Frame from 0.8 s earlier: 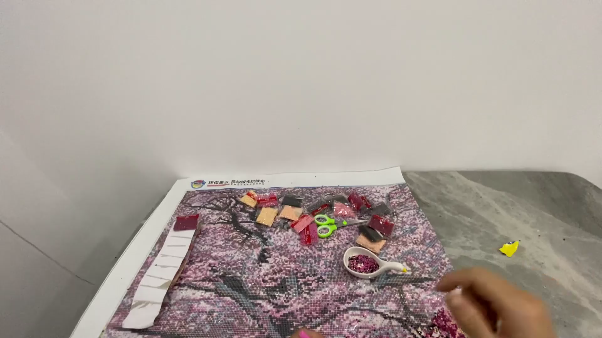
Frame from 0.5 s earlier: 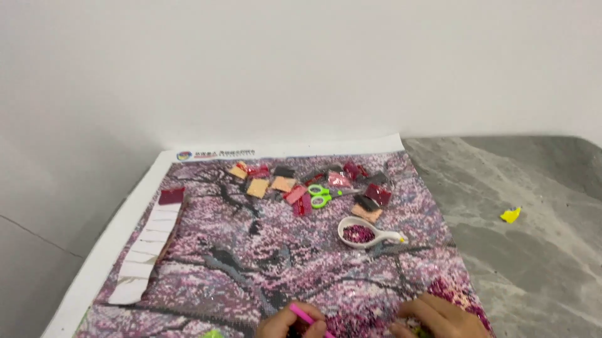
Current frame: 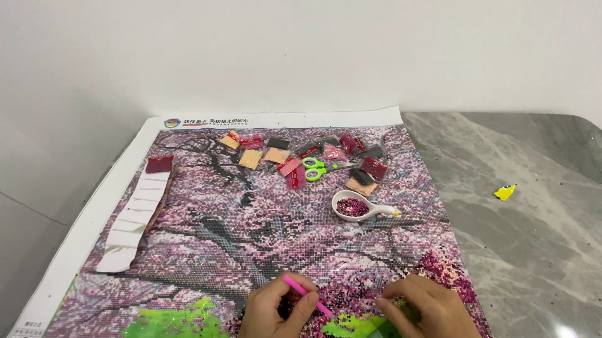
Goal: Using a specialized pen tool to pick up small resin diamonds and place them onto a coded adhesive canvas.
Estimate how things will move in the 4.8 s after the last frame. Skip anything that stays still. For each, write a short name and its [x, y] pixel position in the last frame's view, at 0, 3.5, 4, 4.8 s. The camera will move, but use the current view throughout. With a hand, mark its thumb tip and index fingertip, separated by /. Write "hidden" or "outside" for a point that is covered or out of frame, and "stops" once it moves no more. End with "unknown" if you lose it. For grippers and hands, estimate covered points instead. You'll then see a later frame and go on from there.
pink diamond painting pen: [308, 296] [290, 279] stops
left hand: [317, 291]/[317, 294] [299, 277]/[301, 274] [300, 276]/[306, 281] [297, 275]/[307, 282]

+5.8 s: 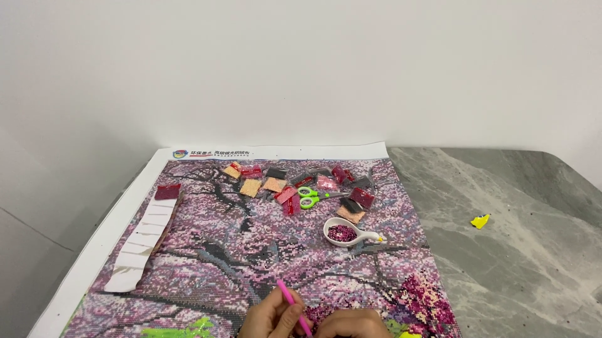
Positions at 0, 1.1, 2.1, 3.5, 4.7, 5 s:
left hand: [303, 305]/[306, 309] [303, 306]/[304, 313] [305, 306]/[303, 315] [308, 311]/[306, 318] [310, 315]/[307, 323] [312, 315]/[309, 323]

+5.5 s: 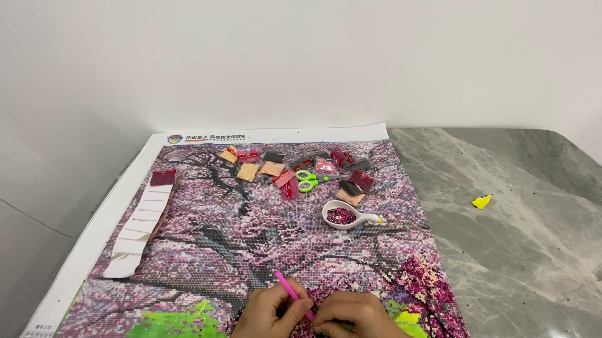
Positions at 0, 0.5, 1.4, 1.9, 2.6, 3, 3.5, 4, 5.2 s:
pink diamond painting pen: [295, 298] [296, 299] [295, 298] [296, 299] [296, 298] [297, 300] [297, 300] [296, 301] [298, 322]
left hand: [311, 299]/[309, 306] [312, 304]/[308, 309] [309, 300]/[308, 306] [310, 301]/[307, 306] [311, 301]/[308, 306] [312, 304]/[310, 308] [313, 304]/[313, 310] [314, 305]/[319, 307] [318, 321]/[327, 313]
right hand: [314, 324]/[312, 325] [311, 327]/[313, 326] [314, 334]/[313, 325] [315, 330]/[317, 326] [316, 330]/[315, 322] [317, 330]/[317, 324] [315, 327]/[316, 319] [316, 323]/[323, 319] [323, 309]/[324, 297]

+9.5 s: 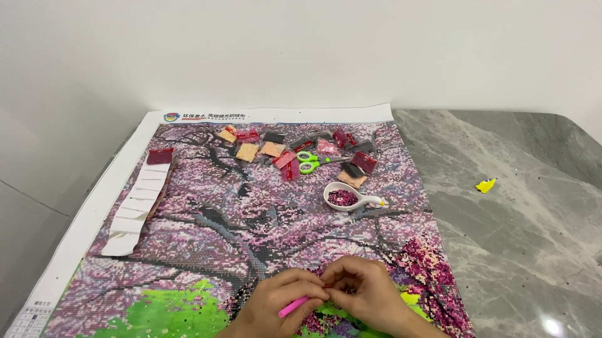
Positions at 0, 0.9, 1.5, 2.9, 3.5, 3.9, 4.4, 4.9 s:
pink diamond painting pen: [295, 304] [295, 305] [295, 307] outside outside outside outside [310, 307]
left hand: [322, 301]/[327, 294] [321, 303]/[327, 295] [321, 303]/[327, 294] outside/[347, 334] outside outside outside [321, 320]/[324, 310]

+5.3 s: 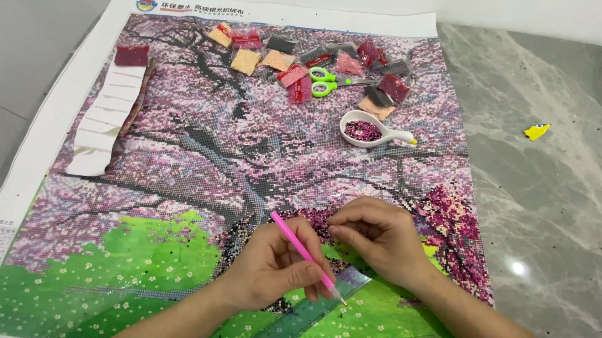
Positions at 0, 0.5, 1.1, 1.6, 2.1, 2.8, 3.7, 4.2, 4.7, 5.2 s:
pink diamond painting pen: [308, 257] [301, 252] [297, 226] [299, 228] [304, 230] [305, 229] [295, 219] [296, 219] [284, 221] [292, 231]
left hand: [323, 272]/[319, 262] [316, 265]/[313, 258] [322, 236]/[322, 230] [322, 237]/[321, 232] [324, 240]/[322, 235] [322, 238]/[324, 233] [318, 229]/[318, 226] [318, 229]/[318, 226] [312, 227]/[312, 223] [316, 240]/[319, 234]
right hand: [332, 232]/[330, 223] [338, 227]/[333, 220] [357, 218]/[350, 223] [349, 237]/[339, 236] [345, 238]/[335, 239] [340, 241]/[332, 243] [340, 241]/[334, 242] [338, 241]/[329, 241] [349, 236]/[347, 236] [341, 255]/[347, 252]

